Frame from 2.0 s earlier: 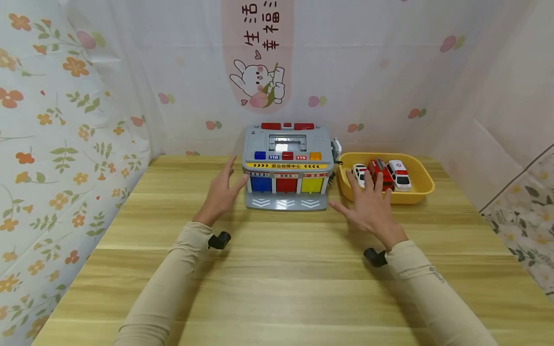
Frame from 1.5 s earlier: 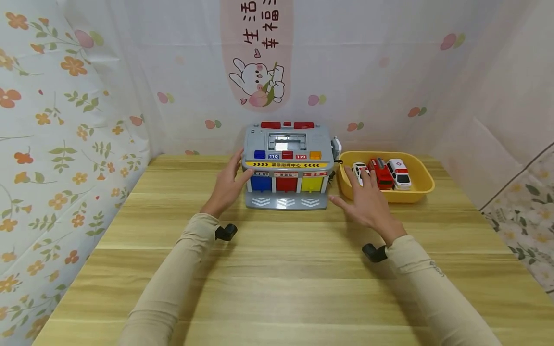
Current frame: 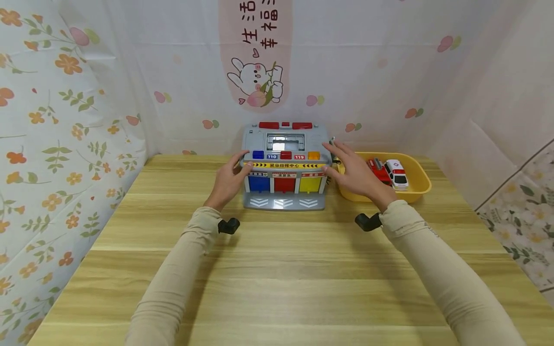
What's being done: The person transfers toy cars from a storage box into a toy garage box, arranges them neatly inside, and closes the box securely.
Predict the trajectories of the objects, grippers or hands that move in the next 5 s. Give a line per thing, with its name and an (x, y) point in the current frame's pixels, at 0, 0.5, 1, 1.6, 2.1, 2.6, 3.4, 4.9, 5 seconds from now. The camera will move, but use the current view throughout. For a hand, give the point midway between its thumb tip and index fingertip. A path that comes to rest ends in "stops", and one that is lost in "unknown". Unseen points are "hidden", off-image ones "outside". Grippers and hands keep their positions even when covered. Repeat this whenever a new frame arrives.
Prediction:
right hand: (327, 156) (316, 154) (317, 155) (317, 156) (321, 147) (344, 140) (379, 154) (400, 170) (401, 170)

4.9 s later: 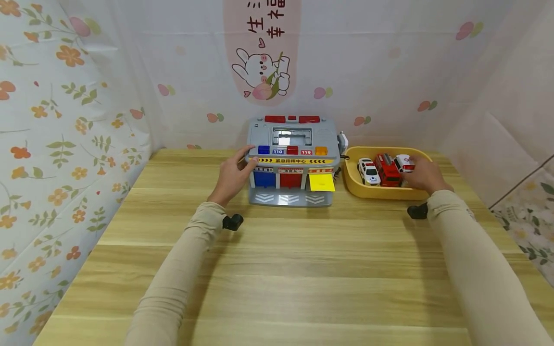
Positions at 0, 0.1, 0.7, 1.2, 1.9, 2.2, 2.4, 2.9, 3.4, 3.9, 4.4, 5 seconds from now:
white toy ambulance: (405, 164) (406, 164) (405, 165) (406, 163) (409, 156) (401, 161) (395, 163) (379, 175) (367, 189) (349, 202) (332, 201) (330, 199)
right hand: (411, 166) (412, 166) (411, 167) (415, 166) (414, 154) (406, 158) (401, 162) (384, 177) (369, 190) (351, 201) (335, 199) (331, 194)

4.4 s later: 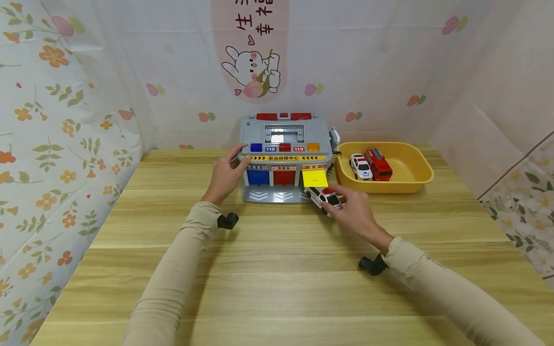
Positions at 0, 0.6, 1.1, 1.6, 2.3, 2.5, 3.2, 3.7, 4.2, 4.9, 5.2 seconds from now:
white toy ambulance: (324, 197) (322, 195) (319, 197) (315, 200) (312, 201) (311, 201) (312, 200) (312, 191) (312, 191) hidden hidden
right hand: (329, 195) (324, 190) (326, 198) (320, 202) (324, 215) (322, 218) (319, 223) (320, 212) (321, 208) (325, 201) (326, 201)

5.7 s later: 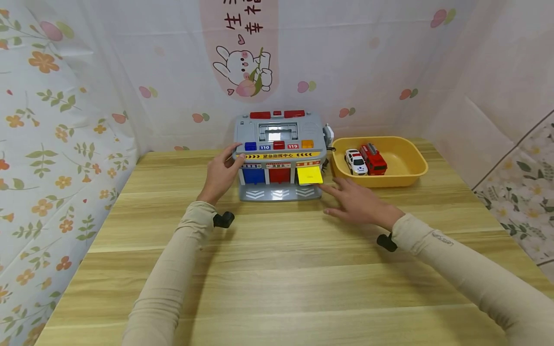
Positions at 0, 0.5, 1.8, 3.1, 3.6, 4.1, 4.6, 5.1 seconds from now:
right hand: (324, 199) (326, 202) (315, 163) (315, 158) (315, 156) stops

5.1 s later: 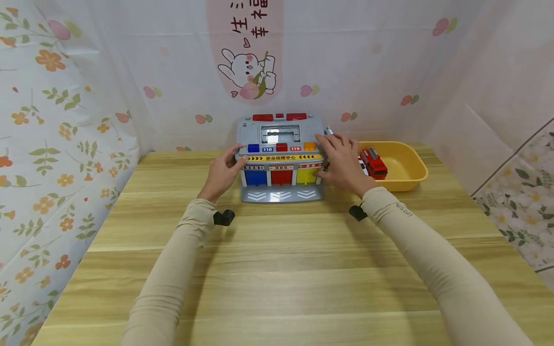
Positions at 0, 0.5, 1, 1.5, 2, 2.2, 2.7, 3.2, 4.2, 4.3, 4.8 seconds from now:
right hand: (317, 156) (294, 157) (291, 157) (289, 159) (290, 158) (290, 158) (294, 154) (312, 142) (357, 139) (361, 141) (376, 158)

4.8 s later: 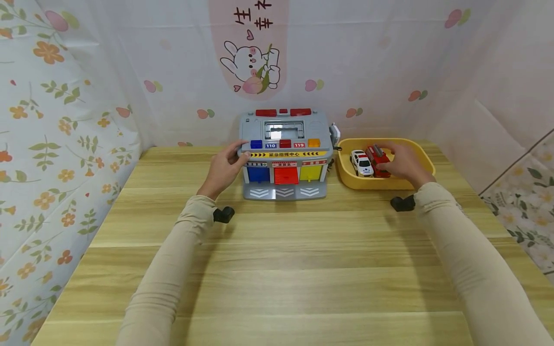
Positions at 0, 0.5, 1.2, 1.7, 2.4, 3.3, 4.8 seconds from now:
red toy fire truck: (378, 161) (380, 160) (380, 160) (383, 157) (379, 157) (351, 177) (307, 194)
right hand: (382, 156) (381, 166) (381, 168) (384, 164) (377, 163) (351, 189) (304, 210)

